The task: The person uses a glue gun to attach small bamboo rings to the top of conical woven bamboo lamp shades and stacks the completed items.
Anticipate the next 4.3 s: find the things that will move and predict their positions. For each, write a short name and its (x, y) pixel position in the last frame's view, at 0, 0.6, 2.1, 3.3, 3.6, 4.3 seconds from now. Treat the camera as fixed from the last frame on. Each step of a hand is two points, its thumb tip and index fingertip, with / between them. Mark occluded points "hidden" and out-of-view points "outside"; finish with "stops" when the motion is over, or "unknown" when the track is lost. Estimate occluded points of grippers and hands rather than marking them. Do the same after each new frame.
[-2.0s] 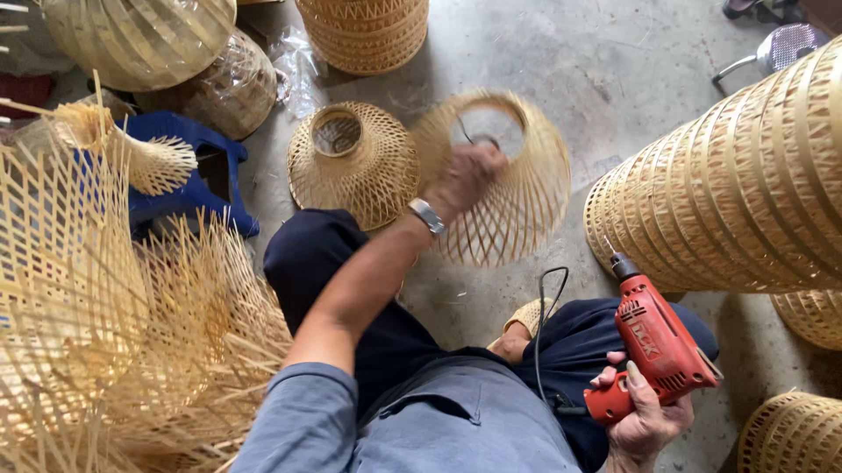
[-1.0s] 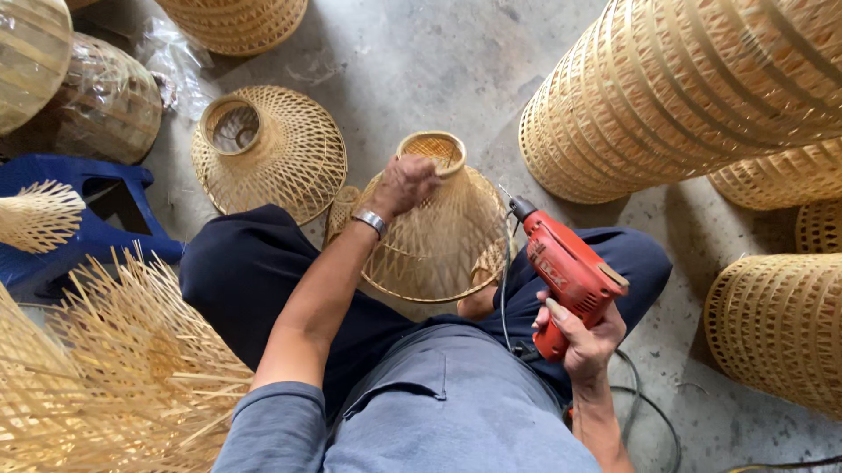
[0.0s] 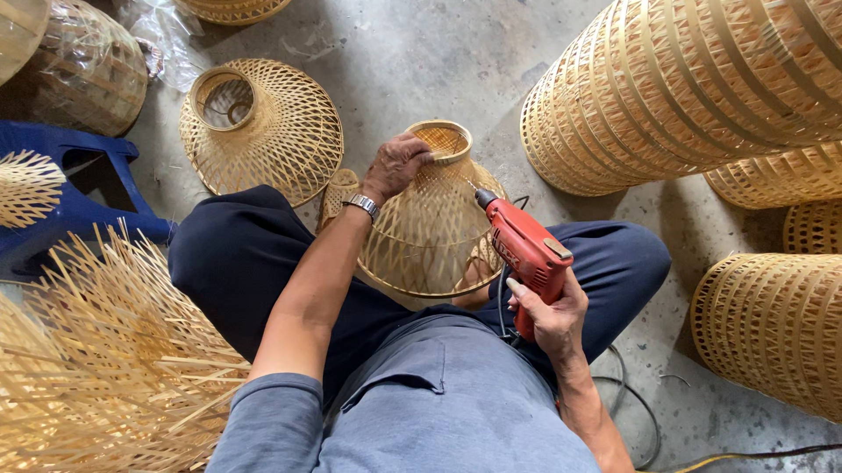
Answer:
red electric drill: (526, 248) (526, 246) (502, 238) (495, 233) (481, 234) (497, 244)
left hand: (432, 157)/(429, 154) (445, 163)/(437, 164) (429, 172)/(427, 170) stops
right hand: (517, 287)/(529, 261) (516, 283)/(526, 260) (493, 275)/(513, 240) (486, 268)/(508, 233) (469, 267)/(501, 229) (486, 280)/(514, 242)

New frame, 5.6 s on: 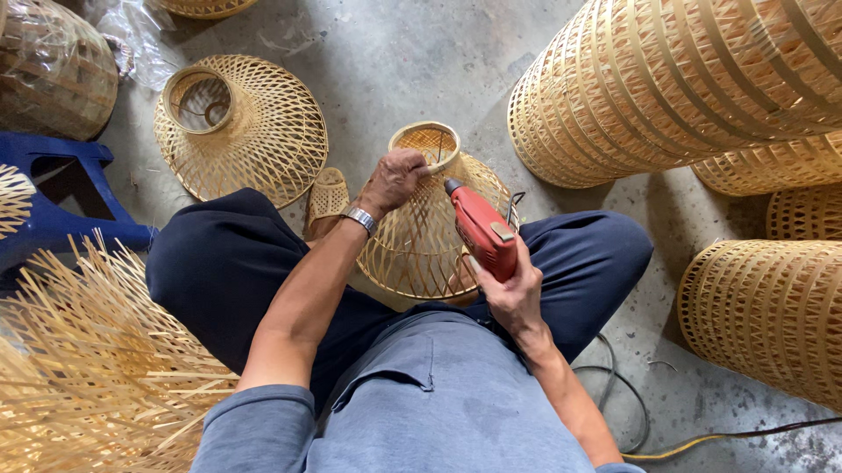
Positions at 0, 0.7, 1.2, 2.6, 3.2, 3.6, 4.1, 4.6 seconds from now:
red electric drill: (483, 230) (533, 253) (513, 246) (504, 246) (484, 243) (481, 240) stops
left hand: (428, 168)/(419, 169) (445, 168)/(425, 166) (435, 189)/(435, 179) (423, 171)/(417, 173) (424, 167)/(413, 166) stops
right hand: (472, 261)/(498, 225) (520, 290)/(532, 269) (505, 283)/(516, 259) (494, 286)/(518, 249) (477, 281)/(504, 240) (472, 276)/(497, 237) stops

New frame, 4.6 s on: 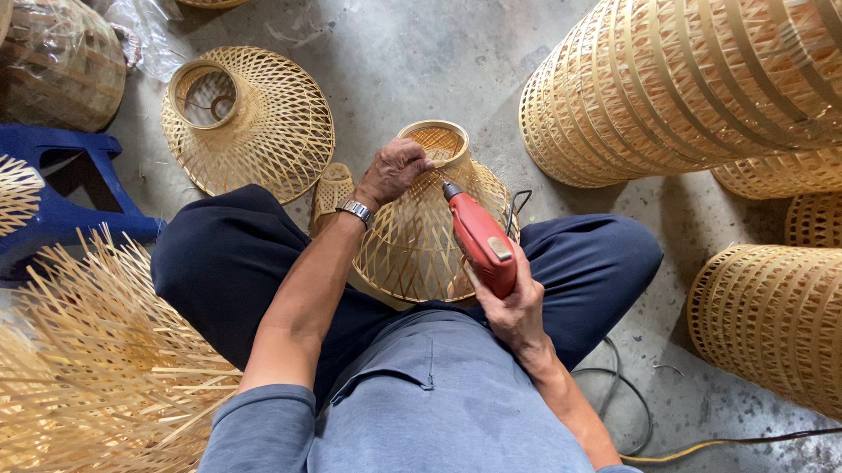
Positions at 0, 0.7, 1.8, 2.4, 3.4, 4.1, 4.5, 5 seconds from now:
red electric drill: (482, 240) (497, 241) (482, 234) (546, 257) (519, 251) (503, 248) (494, 245) (487, 243)
left hand: (432, 163)/(419, 163) (430, 165)/(417, 165) (428, 166)/(416, 168) (463, 163)/(424, 170) (437, 184)/(438, 178) (430, 172)/(422, 170) stops
right hand: (473, 274)/(502, 236) (488, 278)/(513, 242) (474, 267)/(502, 229) (529, 291)/(540, 275) (509, 289)/(527, 255) (493, 286)/(519, 249) (485, 280)/(510, 244) (478, 276)/(504, 240)

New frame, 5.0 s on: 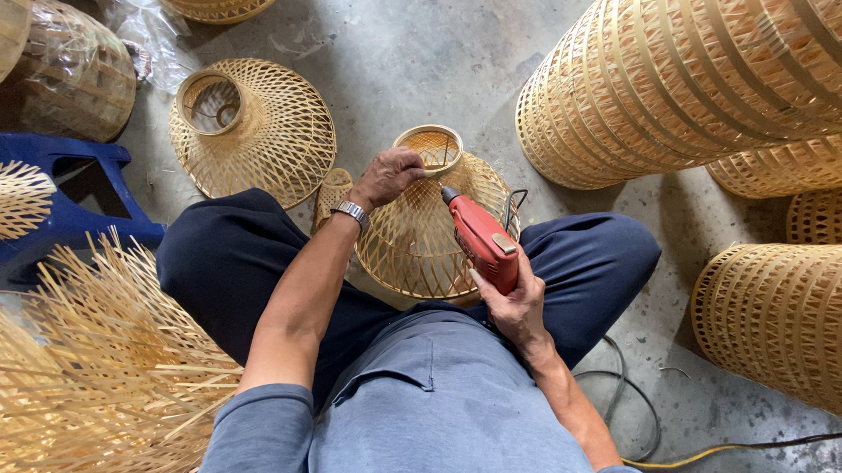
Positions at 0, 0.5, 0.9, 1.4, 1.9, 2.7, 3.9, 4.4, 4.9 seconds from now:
red electric drill: (483, 240) (474, 233) (496, 241) (485, 235) (477, 230) (584, 280) (554, 275) (552, 273) (560, 274)
conical woven bamboo lamp shade: (430, 215) (429, 213) (425, 211) (424, 211) (427, 209) (392, 154) outside outside outside
left hand: (425, 173)/(419, 172) (423, 169)/(416, 167) (420, 170)/(412, 169) (420, 172)/(412, 169) (420, 172)/(412, 170) (418, 125)/(418, 114) outside unknown
right hand: (475, 273)/(499, 236) (466, 266)/(491, 226) (487, 274)/(507, 239) (478, 269)/(499, 231) (471, 263)/(497, 224) (568, 311)/(581, 288) (543, 309)/(559, 276) (545, 307)/(570, 277) (549, 307)/(568, 273)

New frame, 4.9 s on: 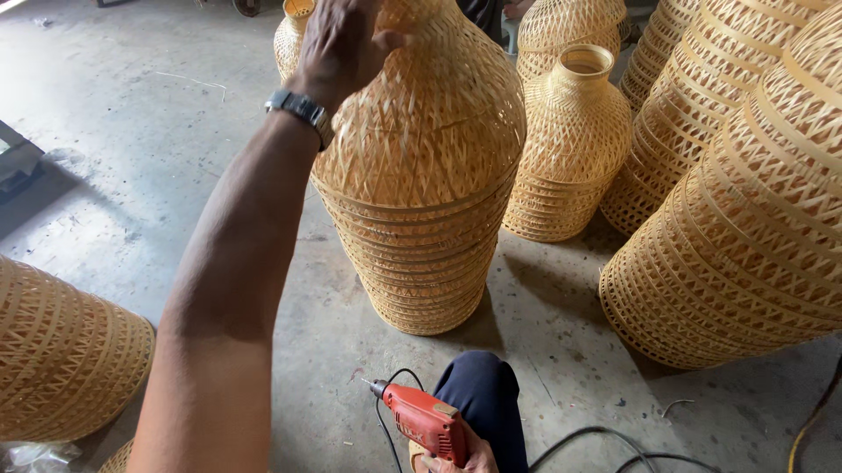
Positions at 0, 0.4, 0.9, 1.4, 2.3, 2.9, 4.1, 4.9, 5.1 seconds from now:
red electric drill: (425, 420) (422, 418) (362, 465) (332, 467) (364, 453) (357, 449) outside outside outside
conical woven bamboo lamp shade: (118, 461) (118, 461) (118, 461) (118, 461) outside outside outside outside outside
left hand: (403, 35)/outside (280, 290)/(276, 289) (313, 457)/(354, 449) (308, 464)/(323, 462) outside (268, 424)/(261, 415) (282, 439)/(283, 435) (257, 444)/(253, 444) (268, 442)/(266, 443)
right hand: (431, 461)/(436, 412) (422, 454)/(430, 413) outside/(366, 464) outside outside/(364, 464) outside/(358, 453) outside outside outside

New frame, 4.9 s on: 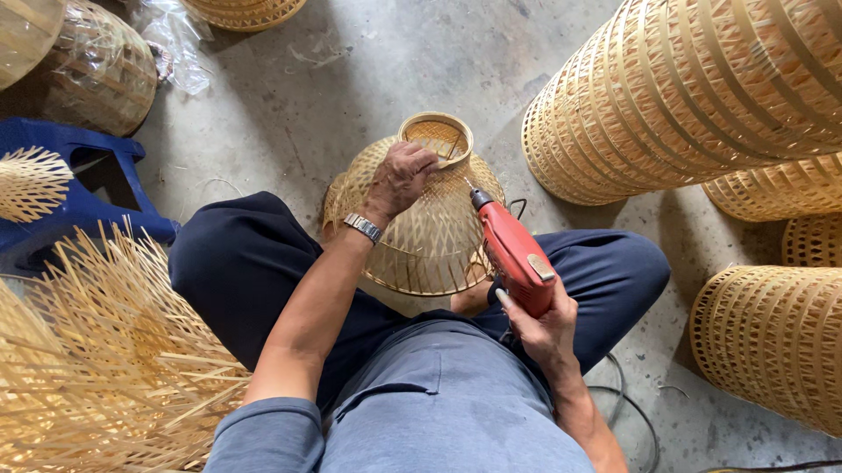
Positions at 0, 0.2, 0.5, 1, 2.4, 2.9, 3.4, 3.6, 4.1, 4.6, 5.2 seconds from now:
red electric drill: (514, 254) (499, 249) (489, 247) (481, 245) (485, 244) (482, 243) (474, 240) (492, 255) (541, 257) (540, 257) (513, 255)
conical woven bamboo lamp shade: (424, 210) (425, 220) (424, 225) (425, 227) (423, 227) (422, 227) (423, 226) (425, 223) (425, 233) (441, 203) (429, 228)
left hand: (437, 166)/(433, 164) (435, 172)/(431, 170) (430, 172)/(426, 173) (422, 176)/(428, 178) (429, 176)/(423, 176) (429, 178)/(424, 177) (431, 177)/(424, 177) (427, 171)/(421, 172) (477, 199)/(443, 191) (424, 191)/(439, 192) (442, 184)/(435, 188)
right hand: (501, 296)/(523, 265) (490, 289)/(511, 255) (480, 283)/(500, 249) (473, 283)/(494, 247) (477, 280)/(496, 245) (477, 278)/(497, 243) (467, 272)/(490, 236) (484, 292)/(506, 256) (525, 294)/(534, 278) (527, 294)/(536, 274) (502, 293)/(517, 263)

